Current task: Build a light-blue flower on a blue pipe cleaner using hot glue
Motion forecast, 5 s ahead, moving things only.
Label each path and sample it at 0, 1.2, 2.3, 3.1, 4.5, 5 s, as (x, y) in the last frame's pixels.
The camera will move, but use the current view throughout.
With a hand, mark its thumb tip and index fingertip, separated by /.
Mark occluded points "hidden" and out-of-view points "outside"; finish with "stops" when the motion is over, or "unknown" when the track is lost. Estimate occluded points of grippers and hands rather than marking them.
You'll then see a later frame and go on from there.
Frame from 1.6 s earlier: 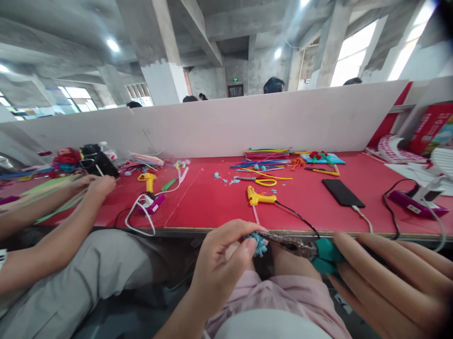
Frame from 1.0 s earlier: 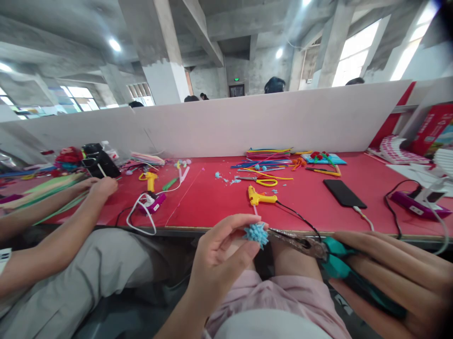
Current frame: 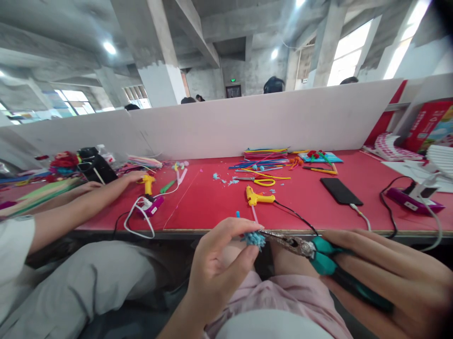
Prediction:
left hand: (255, 246)/(260, 231) (251, 239)/(256, 232) (256, 238)/(252, 226) (257, 241)/(252, 230) (257, 241)/(253, 231) (256, 236)/(252, 232)
right hand: (337, 274)/(328, 268) (348, 280)/(329, 273) (335, 275)/(324, 266) unknown

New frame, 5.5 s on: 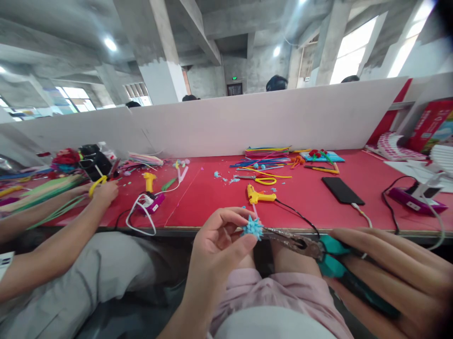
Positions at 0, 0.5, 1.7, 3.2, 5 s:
light-blue flower on blue pipe cleaner: (253, 228) (254, 227) (257, 233) (252, 239) (252, 231)
left hand: (255, 233)/(245, 228) (258, 234)/(245, 230) (260, 241)/(261, 228) (254, 236)/(252, 228) (254, 231)/(250, 225)

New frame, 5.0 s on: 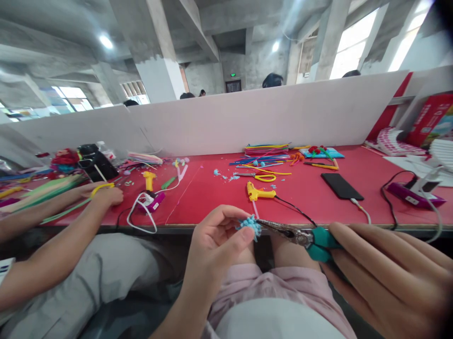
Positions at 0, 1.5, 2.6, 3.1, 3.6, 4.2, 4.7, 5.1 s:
left hand: (253, 226)/(248, 220) (249, 227)/(244, 218) (250, 224)/(241, 212) (250, 223)/(242, 209) (252, 226)/(246, 210) stops

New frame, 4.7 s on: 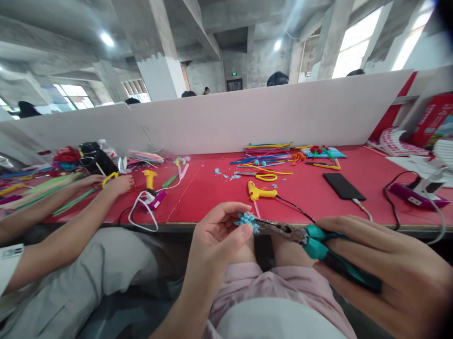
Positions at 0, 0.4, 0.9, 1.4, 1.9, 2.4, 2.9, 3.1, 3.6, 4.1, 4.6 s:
right hand: (326, 260)/(322, 256) (332, 258)/(320, 256) (342, 268)/(321, 255) (335, 265)/(327, 260) (334, 262)/(327, 260) (335, 264)/(326, 263) (333, 262)/(325, 257) (325, 258)/(319, 257) (335, 265)/(325, 256) (340, 264)/(324, 255) (331, 261)/(326, 256)

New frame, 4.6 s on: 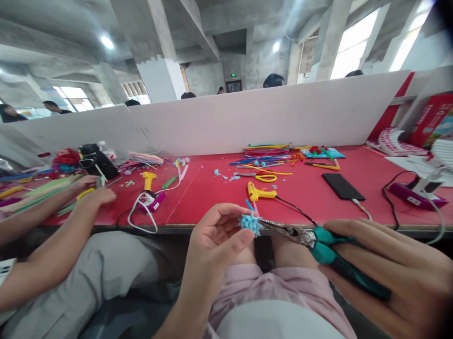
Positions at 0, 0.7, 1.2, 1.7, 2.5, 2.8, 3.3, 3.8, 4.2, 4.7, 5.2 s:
light-blue flower on blue pipe cleaner: (251, 225) (250, 224) (247, 222) (244, 223) (248, 224) (246, 225) (246, 224) (248, 226) (250, 234) (248, 222) (251, 226)
teal-handled needle-nose pliers: (313, 239) (311, 240) (308, 240) (303, 242) (307, 238) (302, 238) (304, 237) (304, 235) (306, 237) (313, 236) (309, 238)
left hand: (256, 228)/(245, 215) (250, 224)/(245, 216) (251, 225)/(246, 216) (249, 226)/(246, 219) (249, 225)/(244, 218) (247, 226)/(243, 219) (248, 224)/(244, 217) (248, 223)/(242, 219) (249, 220)/(243, 224) (251, 225)/(240, 219) (256, 231)/(243, 223)
right hand: (330, 262)/(325, 257) (334, 263)/(324, 258) (334, 261)/(323, 261) (322, 261)/(318, 266) (332, 259)/(320, 257) (323, 260)/(318, 262) (322, 262)/(318, 259) (328, 261)/(325, 258) (342, 267)/(323, 256) (338, 259)/(333, 258) (330, 260)/(325, 258)

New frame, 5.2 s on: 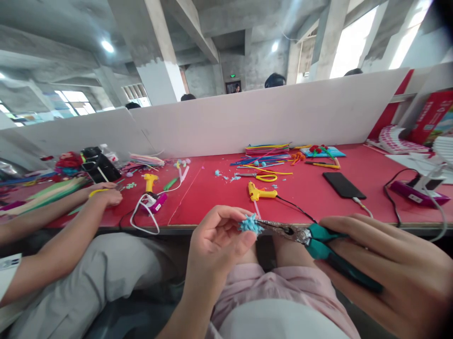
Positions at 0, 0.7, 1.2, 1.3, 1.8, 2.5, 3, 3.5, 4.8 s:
light-blue flower on blue pipe cleaner: (251, 225) (249, 225) (252, 231) (252, 235) (246, 221) (249, 222) (246, 221) (248, 222) (249, 219)
left hand: (256, 230)/(243, 222) (253, 226)/(241, 222) (250, 223)/(243, 225) (249, 222)/(242, 226) (246, 224)/(238, 218) (251, 227)/(237, 221) (248, 225)/(237, 223) stops
right hand: (329, 257)/(325, 256) (327, 258)/(324, 263) (338, 271)/(322, 259) (343, 276)/(321, 258) (333, 259)/(330, 254) (339, 264)/(332, 264) (318, 264)/(312, 258) (325, 256)/(319, 258) (332, 260)/(323, 252)

